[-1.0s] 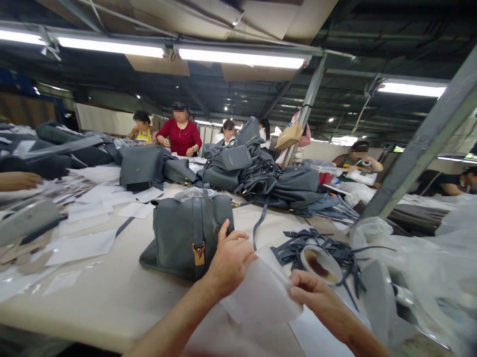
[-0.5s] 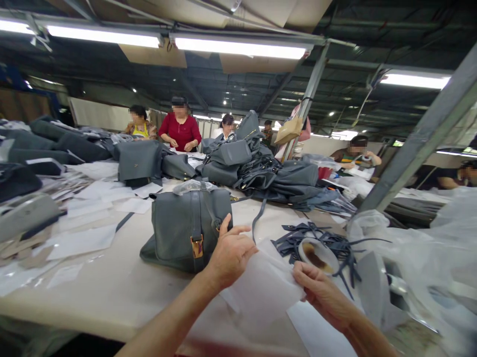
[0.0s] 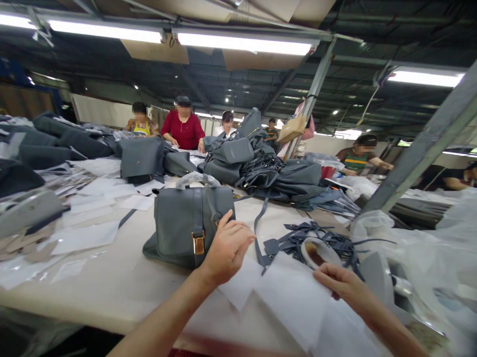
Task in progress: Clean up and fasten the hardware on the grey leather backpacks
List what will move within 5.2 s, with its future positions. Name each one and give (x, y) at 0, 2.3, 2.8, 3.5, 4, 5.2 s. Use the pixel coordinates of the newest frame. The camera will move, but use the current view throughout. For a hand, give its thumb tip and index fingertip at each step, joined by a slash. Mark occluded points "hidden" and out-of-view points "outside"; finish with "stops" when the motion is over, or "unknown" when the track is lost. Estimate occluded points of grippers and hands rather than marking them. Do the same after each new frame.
grey leather backpack with gold clasp: (191, 226) (179, 230) (185, 236) (185, 240) (183, 240) (182, 232)
white tissue paper sheet: (293, 297) hidden (179, 251) (186, 232) (190, 233) (195, 225)
left hand: (251, 238)/(259, 243) (184, 191)/(176, 199) (188, 215)/(178, 212) (181, 210)/(170, 205) (189, 229)/(189, 224) (186, 244)/(189, 237)

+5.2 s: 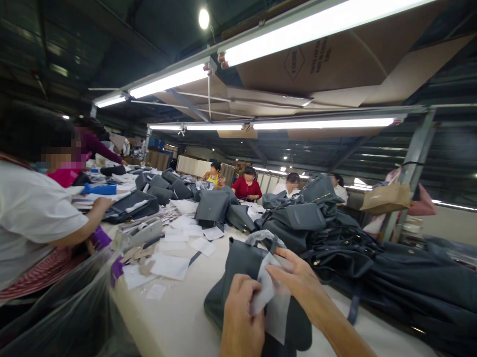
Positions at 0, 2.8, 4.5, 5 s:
grey leather backpack with gold clasp: (257, 297) (260, 298) (266, 291) (267, 292)
white tissue paper sheet: (273, 296) (267, 306) (273, 307) (275, 302)
left hand: (263, 315)/(267, 308) (262, 271)/(262, 270) (274, 282)/(280, 278) (275, 275)/(279, 274)
right hand: (267, 264)/(270, 252) (270, 263)/(278, 281) unknown

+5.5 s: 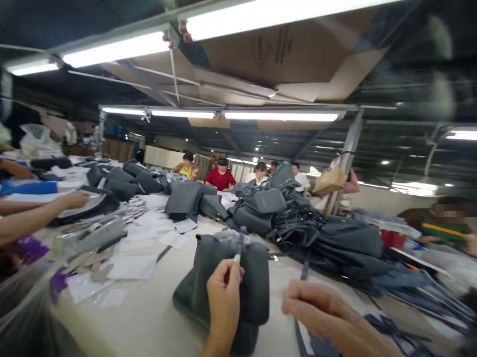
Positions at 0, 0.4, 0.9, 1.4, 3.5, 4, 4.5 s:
grey leather backpack with gold clasp: (226, 288) (228, 282) (230, 284) (230, 284) (211, 283) (216, 169) (217, 188)
white tissue paper sheet: (237, 262) (238, 268) (238, 268) (234, 274) hidden (207, 167) hidden
small piece of clear tape: (285, 293) (238, 263) (238, 265) (235, 265) hidden hidden hidden
left hand: (240, 262)/(243, 273) (237, 271)/(242, 266) (235, 265)/(238, 275) (235, 263)/(229, 271) (195, 273)/(196, 259) (201, 185)/(198, 168) (205, 269)/(207, 261)
right hand: (271, 296)/(280, 311) (240, 262)/(246, 274) (239, 268)/(246, 278) (234, 268)/(236, 263) unknown

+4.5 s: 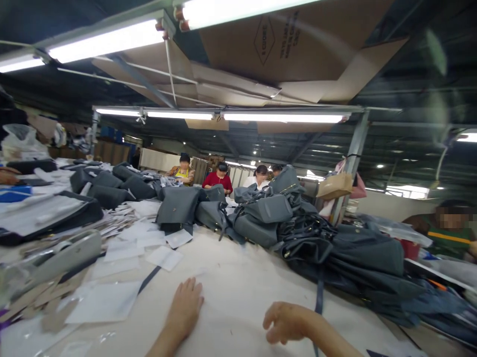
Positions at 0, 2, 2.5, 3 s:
crumpled grey leather backpack: hidden (274, 268) (275, 301) (347, 304)
grey leather backpack with long straps: hidden (272, 347) outside outside
left hand: (198, 300)/(200, 287) (185, 272)/(190, 267) (232, 289)/(230, 275) (282, 319)/(289, 299)

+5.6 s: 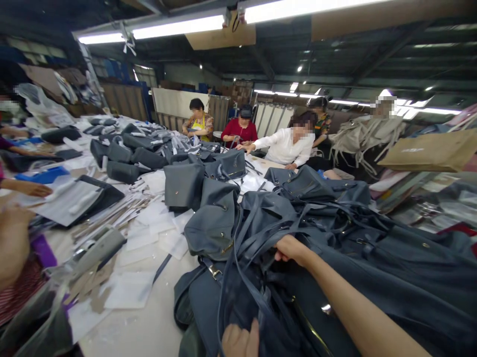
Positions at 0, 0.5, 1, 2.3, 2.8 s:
grey leather backpack with long straps: (257, 312) (271, 315) (270, 316) (279, 281) (275, 304)
right hand: (264, 245)/(266, 248) (280, 252)/(273, 256) (293, 281)/(283, 286) (302, 288)/(302, 293) (305, 282)/(306, 292)

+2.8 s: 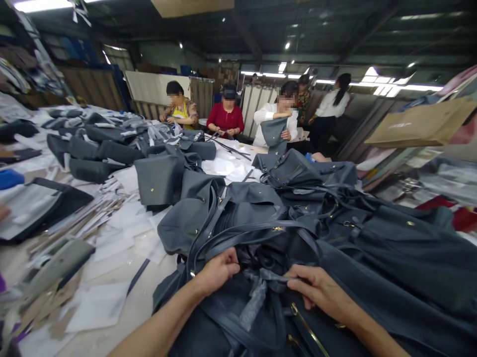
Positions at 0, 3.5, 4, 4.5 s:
grey leather backpack with long straps: (253, 315) outside outside outside
left hand: (236, 274)/(234, 271) (246, 304)/(249, 293) unknown
right hand: (287, 285)/(289, 295) (244, 339)/outside (254, 281)/(269, 305) outside

